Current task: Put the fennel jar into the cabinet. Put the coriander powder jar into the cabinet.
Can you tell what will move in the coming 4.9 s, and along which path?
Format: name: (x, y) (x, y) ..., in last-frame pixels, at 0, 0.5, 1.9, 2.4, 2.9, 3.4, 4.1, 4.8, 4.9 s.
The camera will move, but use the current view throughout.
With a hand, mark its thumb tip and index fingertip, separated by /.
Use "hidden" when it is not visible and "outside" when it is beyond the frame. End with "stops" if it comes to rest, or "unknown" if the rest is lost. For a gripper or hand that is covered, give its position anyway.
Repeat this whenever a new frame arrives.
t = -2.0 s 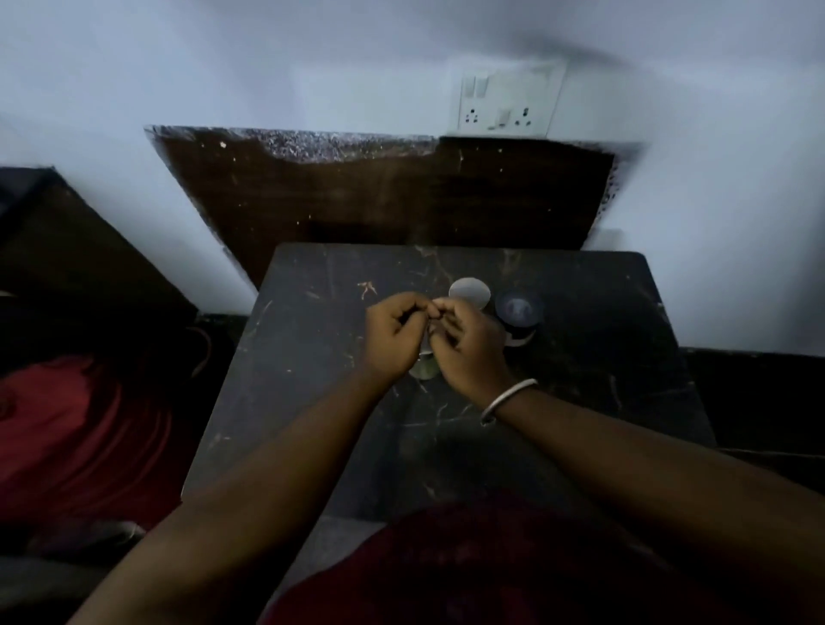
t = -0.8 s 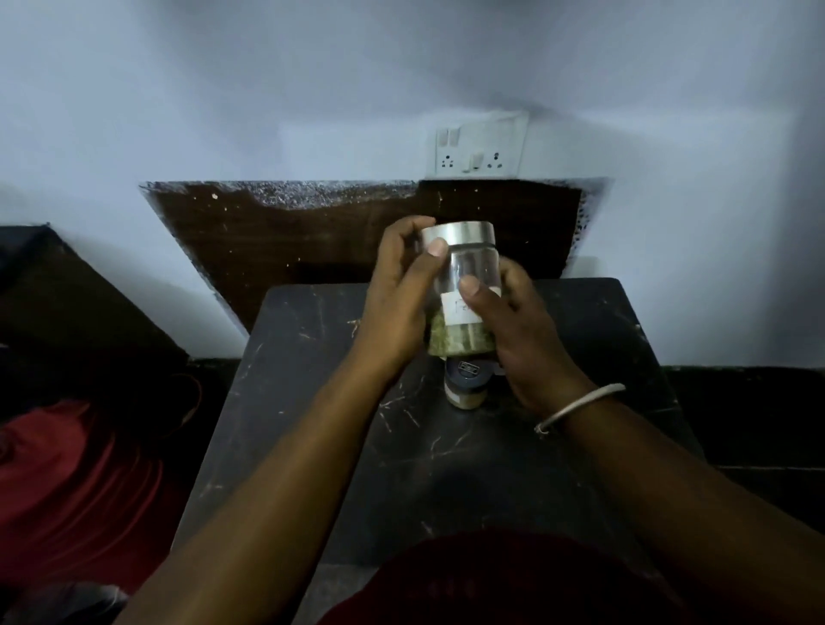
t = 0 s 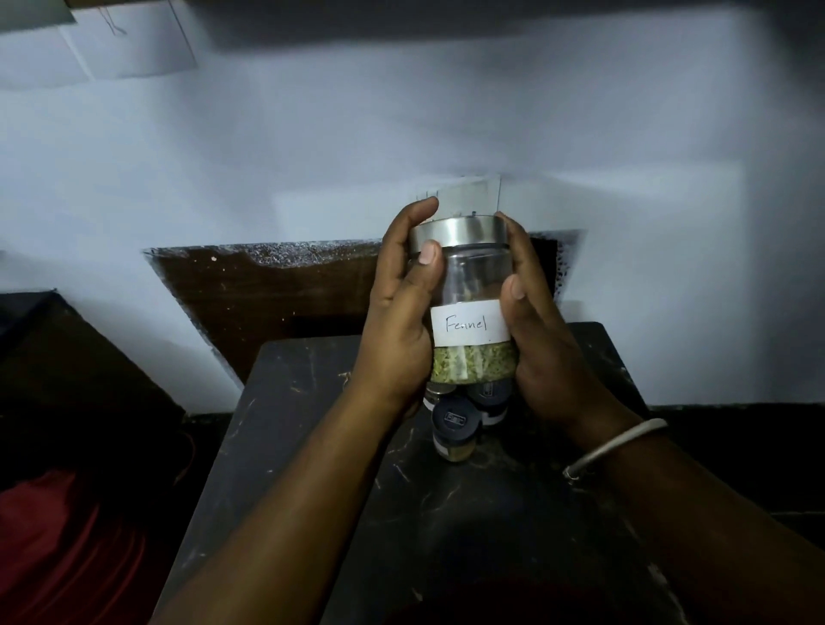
fennel jar with steel lid: (467, 302) outside outside stops
coriander powder jar with grey lid: (455, 429) (455, 429) (455, 429) (455, 429) (455, 429) (458, 426) (464, 454) (500, 255) (504, 243)
left hand: (431, 248)/(436, 208) outside outside outside (465, 267)/(497, 253) (453, 427)/(450, 398) (470, 473)/(475, 434) (465, 200)/(489, 217) (453, 201)/(487, 206)
right hand: (504, 279)/(492, 227) outside outside outside (480, 263)/(485, 246) (459, 453)/(466, 404) (457, 490)/(461, 429) (522, 252)/(507, 209) (534, 233)/(515, 191)

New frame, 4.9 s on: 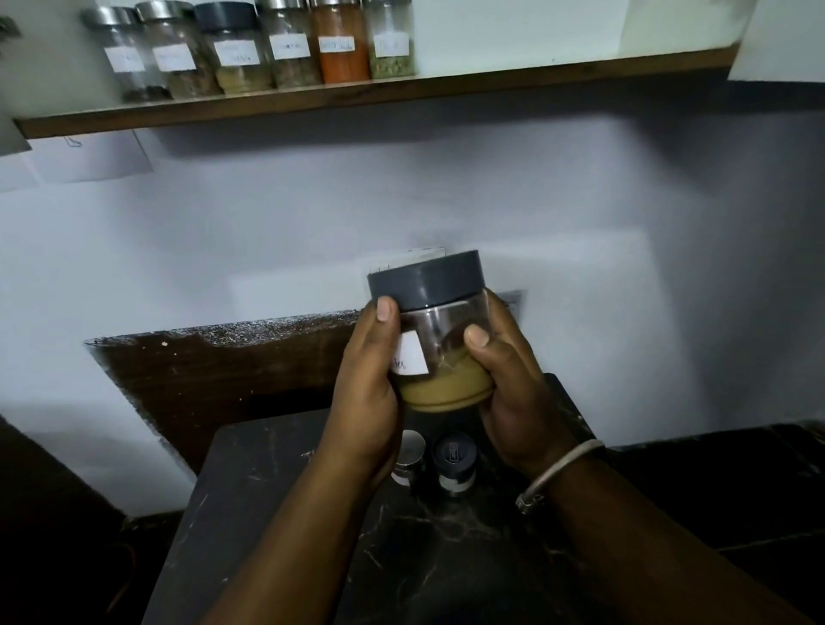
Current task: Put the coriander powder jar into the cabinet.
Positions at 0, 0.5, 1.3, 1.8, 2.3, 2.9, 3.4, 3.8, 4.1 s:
coriander powder jar with grey lid: (434, 332) (448, 322) (457, 331) (460, 329) (467, 323) (453, 243) outside (443, 4) (437, 26)
left hand: (386, 300)/(421, 295) (397, 278)/(431, 274) (403, 268)/(421, 254) (411, 266)/(431, 257) (414, 262)/(433, 256) (393, 184)/(409, 187) outside (388, 35)/(384, 54) (388, 39)/(388, 61)
right hand: (460, 322)/(444, 281) (473, 290)/(442, 271) (494, 280)/(459, 251) (494, 270)/(463, 246) (497, 267)/(462, 247) (487, 209)/(494, 134) outside outside outside

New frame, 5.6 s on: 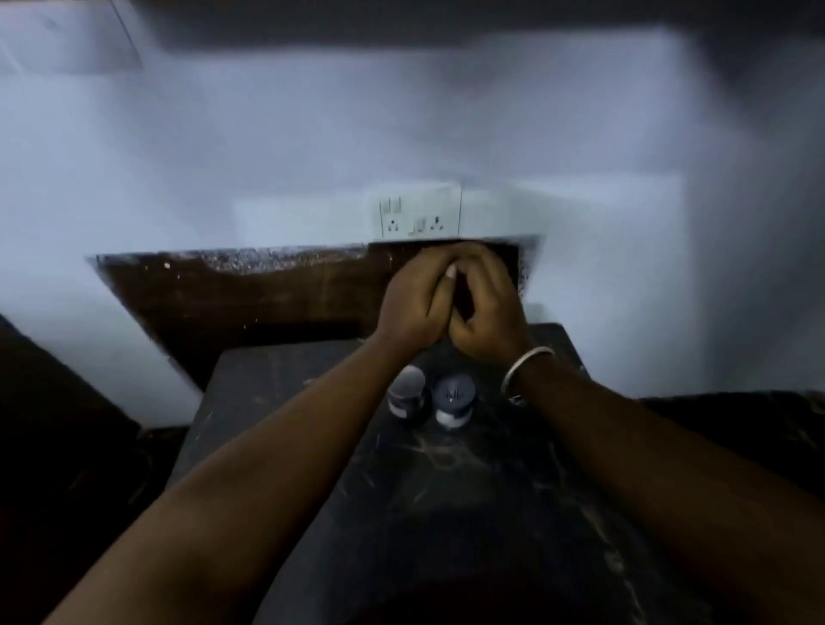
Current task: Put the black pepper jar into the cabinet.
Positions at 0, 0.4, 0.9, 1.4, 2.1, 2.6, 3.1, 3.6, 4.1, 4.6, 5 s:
black pepper jar with grey lid: (452, 401) (447, 402) (445, 407) (455, 449) (482, 259) (511, 255) (523, 229) (539, 191) outside outside outside
left hand: (448, 269)/(457, 257) (425, 411)/(430, 384) (428, 426)/(439, 396) (427, 412)/(437, 393) (397, 184)/(452, 184) (433, 156)/(478, 161) (459, 138)/(484, 165) (465, 103)/(500, 139) outside outside outside
right hand: (451, 288)/(453, 263) (439, 421)/(443, 365) (439, 432)/(434, 401) (438, 451)/(431, 417) (528, 202)/(507, 158) (559, 192)/(540, 134) (572, 158)/(555, 97) (586, 125)/(570, 60) outside outside outside

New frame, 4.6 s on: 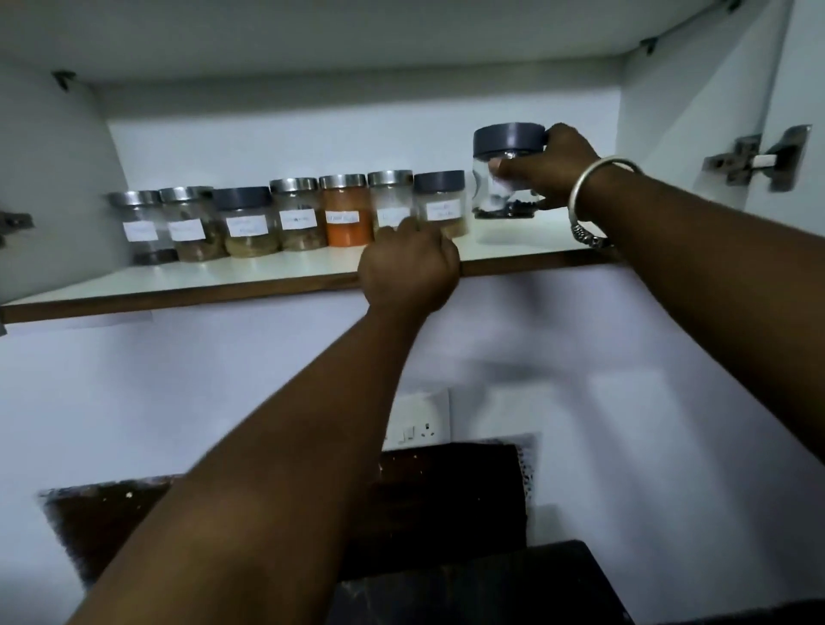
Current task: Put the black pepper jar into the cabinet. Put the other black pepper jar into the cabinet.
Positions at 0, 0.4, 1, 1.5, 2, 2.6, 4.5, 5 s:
black pepper jar with grey lid: (507, 171) (485, 200) stops
left hand: (443, 237)/(426, 251) (434, 245)/(419, 259) (436, 245)/(422, 261) (414, 304)/(429, 291) outside outside unknown
right hand: (491, 168)/(516, 156) (480, 196)/(509, 174) (493, 222)/(512, 221) (474, 332)/(462, 316) outside outside unknown

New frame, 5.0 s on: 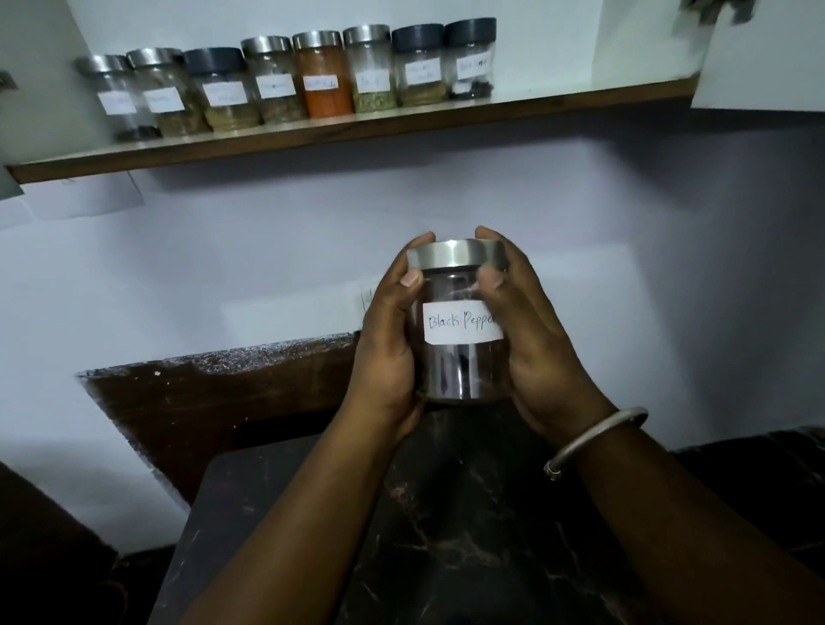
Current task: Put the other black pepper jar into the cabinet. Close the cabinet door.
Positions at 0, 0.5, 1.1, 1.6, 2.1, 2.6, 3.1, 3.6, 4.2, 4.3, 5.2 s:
black pepper jar with steel lid: hidden (526, 32) (521, 44) (514, 56) stops
left wooden cabinet door: (8, 184) (8, 184) (8, 184) (8, 184) (8, 184) (8, 184) (8, 184) outside outside outside outside

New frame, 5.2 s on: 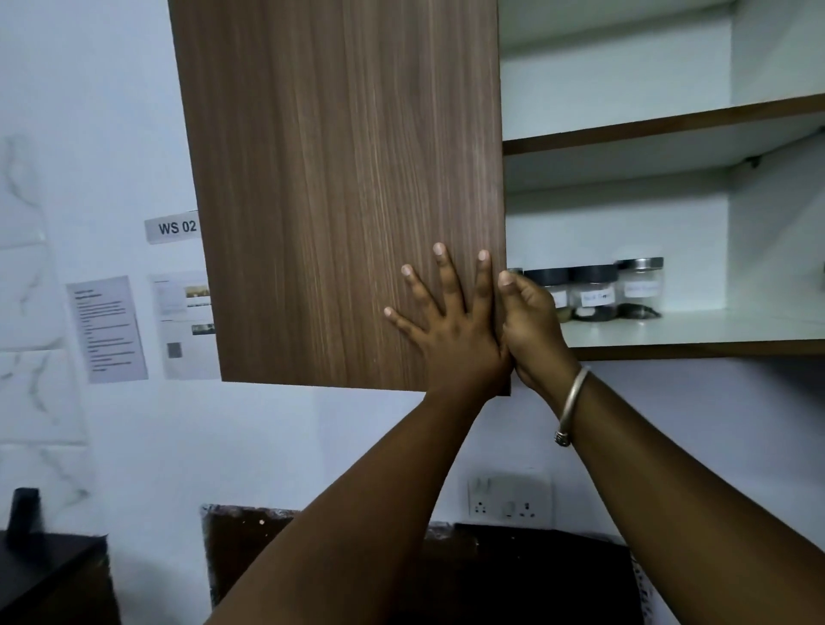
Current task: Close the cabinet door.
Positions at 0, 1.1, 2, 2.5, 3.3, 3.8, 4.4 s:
right wooden cabinet door: outside outside outside outside (731, 143) (703, 154) (673, 178)
left hand: (525, 330)/(470, 254) (543, 290)/(530, 253) unknown
right hand: (503, 272)/(478, 280) (548, 273)/(542, 256) unknown

